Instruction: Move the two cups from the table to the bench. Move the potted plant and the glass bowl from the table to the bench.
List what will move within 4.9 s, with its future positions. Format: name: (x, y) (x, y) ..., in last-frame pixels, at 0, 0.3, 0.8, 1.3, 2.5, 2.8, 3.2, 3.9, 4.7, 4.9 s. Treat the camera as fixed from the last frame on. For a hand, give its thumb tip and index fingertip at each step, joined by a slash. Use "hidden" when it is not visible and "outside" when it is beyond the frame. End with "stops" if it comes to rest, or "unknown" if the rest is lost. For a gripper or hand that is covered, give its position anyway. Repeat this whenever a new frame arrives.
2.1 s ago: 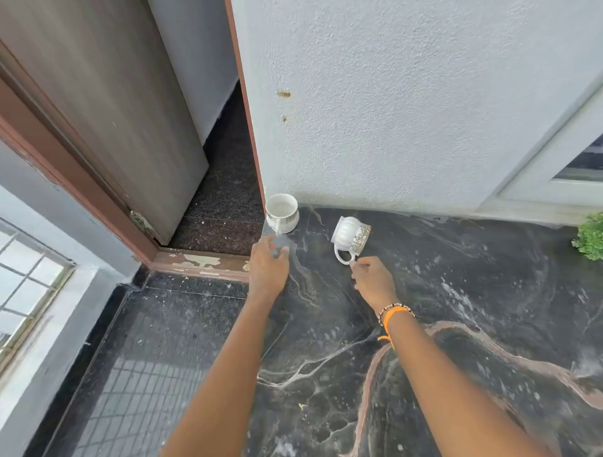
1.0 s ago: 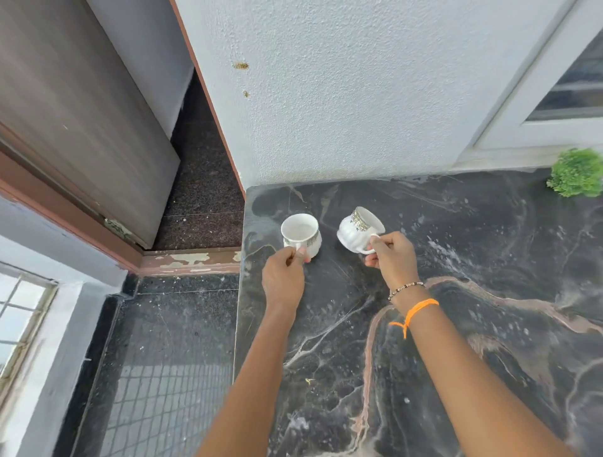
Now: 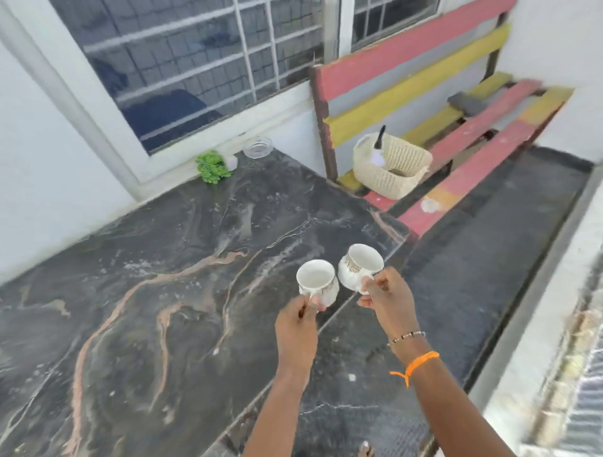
white cup with gold trim: (318, 283) (402, 248) (445, 195) (431, 191) (422, 206) stops
white cup with gold trim: (361, 268) (451, 249) (484, 191) (460, 189) (437, 195) stops
small green plant in white pot: (216, 167) (216, 167) (216, 167) (216, 167) (216, 167) (216, 167) (216, 167) (216, 167) (212, 160) (215, 154)
left hand: (313, 298)/(324, 313) (395, 267)/(414, 282) (444, 204)/(447, 215) (436, 196)/(439, 203) (426, 212)/(424, 213) (421, 205)/(419, 201) (377, 173)/(379, 165) (242, 171)/(238, 182) (223, 157)/(212, 179) (229, 157)/(217, 172)
right hand: (365, 276)/(373, 286) (455, 258)/(463, 268) (489, 200)/(497, 204) (464, 198)/(471, 196) (443, 206)/(446, 203) (433, 196)/(434, 197) (382, 167)/(382, 169) (269, 159)/(260, 157) (264, 152)/(269, 147) (264, 153)/(270, 150)

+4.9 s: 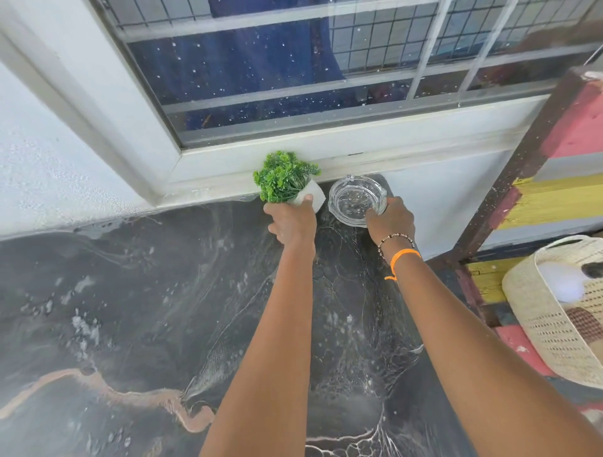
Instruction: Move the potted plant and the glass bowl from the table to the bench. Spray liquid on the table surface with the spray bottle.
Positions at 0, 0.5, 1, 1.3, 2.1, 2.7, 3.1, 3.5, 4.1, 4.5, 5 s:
small green plant in white pot: (288, 181) (315, 217) (483, 311) outside outside outside outside outside stops
clear glass bowl: (357, 201) (379, 240) (551, 340) outside outside outside outside stops
white spray bottle with black trigger: (566, 281) (566, 281) (566, 281) (566, 281) (566, 281) (566, 281) (566, 281) (566, 281) (562, 281) outside outside
left hand: (308, 196)/(280, 206) (331, 233)/(316, 234) (516, 353)/(492, 317) outside outside outside outside outside outside outside outside
right hand: (371, 211)/(386, 205) (401, 245)/(406, 251) (591, 361)/(591, 355) outside outside outside outside outside (585, 278)/(583, 266) outside outside

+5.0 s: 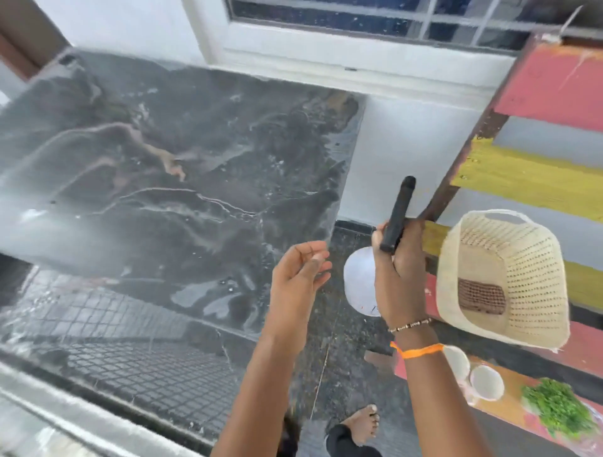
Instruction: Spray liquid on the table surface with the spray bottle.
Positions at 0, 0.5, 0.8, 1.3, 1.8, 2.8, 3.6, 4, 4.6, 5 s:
white spray bottle with black trigger: (369, 271) (82, 307) (30, 266) (6, 196) (8, 143) (77, 149) (195, 185) (118, 193) outside outside
left hand: (321, 255)/(329, 247) outside outside outside outside (62, 140)/(72, 117) (160, 191)/(168, 153) (117, 181)/(115, 151) outside (26, 255)/(31, 212)
right hand: (375, 232)/(380, 231) (37, 227)/(60, 240) outside/(4, 188) outside (2, 76)/outside (110, 101)/(93, 102) (241, 133)/(231, 136) (161, 142)/(150, 140) outside (23, 210)/outside

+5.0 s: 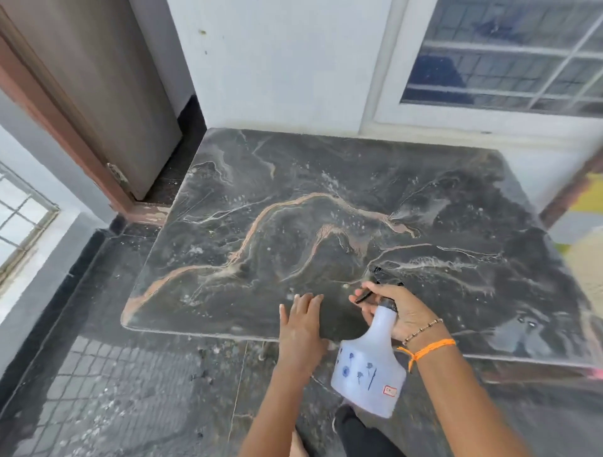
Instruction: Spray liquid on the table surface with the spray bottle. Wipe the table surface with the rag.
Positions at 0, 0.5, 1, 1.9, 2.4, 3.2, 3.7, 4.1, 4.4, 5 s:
white spray bottle with black trigger: (371, 365) (428, 396) (538, 422) outside outside outside outside outside outside hidden
left hand: (327, 335)/(319, 289) (389, 379)/(375, 316) (500, 371)/(492, 321) outside outside outside outside outside outside outside/(574, 339)
right hand: (362, 286)/(362, 291) (441, 315)/(442, 319) (573, 344)/(586, 366) outside outside outside outside outside outside outside

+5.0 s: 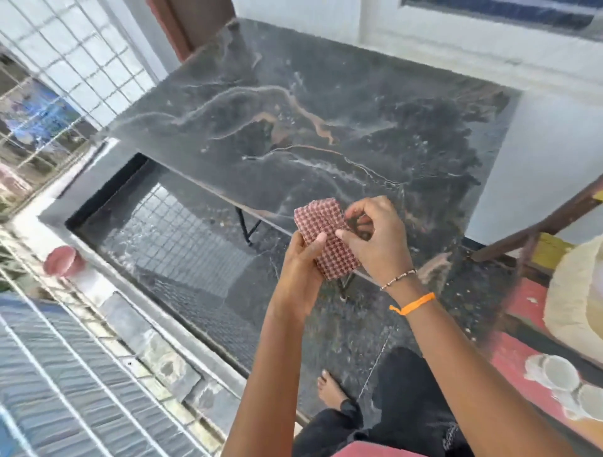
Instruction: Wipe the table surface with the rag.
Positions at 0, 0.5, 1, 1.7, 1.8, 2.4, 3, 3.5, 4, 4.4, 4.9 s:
red checkered rag: (326, 237) (203, 206) (177, 130) (185, 59) (185, 62) (166, 60) (195, 57) (233, 17) (218, 11) (263, 16) (268, 26)
left hand: (327, 235)/(329, 222) (187, 192)/(213, 186) (171, 120)/(187, 125) (176, 89)/(180, 82) (172, 90)/(177, 83) (149, 90)/(156, 70) (164, 79)/(173, 64) (180, 69)/(187, 51) (178, 69)/(190, 53) (207, 75)/(205, 53) (209, 81)/(206, 55)
right hand: (336, 231)/(342, 216) (200, 196)/(204, 185) (179, 121)/(191, 109) (195, 69)/(203, 68) (202, 68)/(204, 69) (171, 79)/(168, 65) (195, 80)/(204, 67) (239, 39)/(245, 23) (219, 28)/(221, 13) (269, 38)/(277, 22) (271, 51)/(282, 31)

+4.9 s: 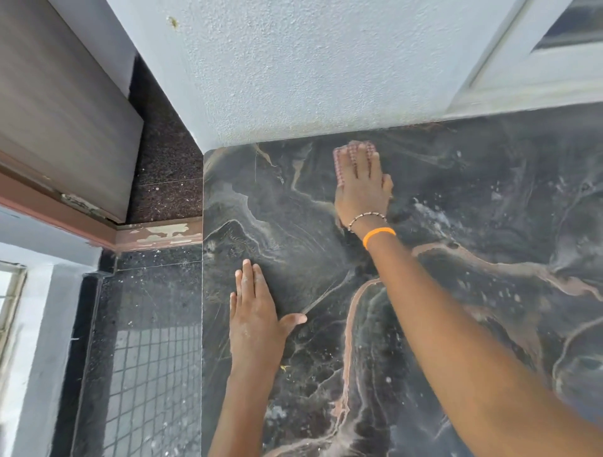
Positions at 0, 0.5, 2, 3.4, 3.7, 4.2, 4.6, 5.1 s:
red checkered rag: (354, 160) (347, 199) (409, 279) (525, 216) outside (427, 183) (567, 159) (407, 137)
left hand: (305, 306)/(250, 258) (314, 329)/(273, 282) (377, 401)/(331, 328) (512, 303)/(457, 250) (520, 297)/(461, 244) (513, 284)/(457, 235) (513, 271)/(452, 219) (504, 274)/(448, 219)
right hand: (344, 186)/(345, 148) (348, 225)/(339, 190) (397, 307)/(402, 263) (534, 243)/(514, 206) (589, 221)/outside (441, 205)/(417, 176) (537, 183)/(556, 153) (410, 164)/(397, 137)

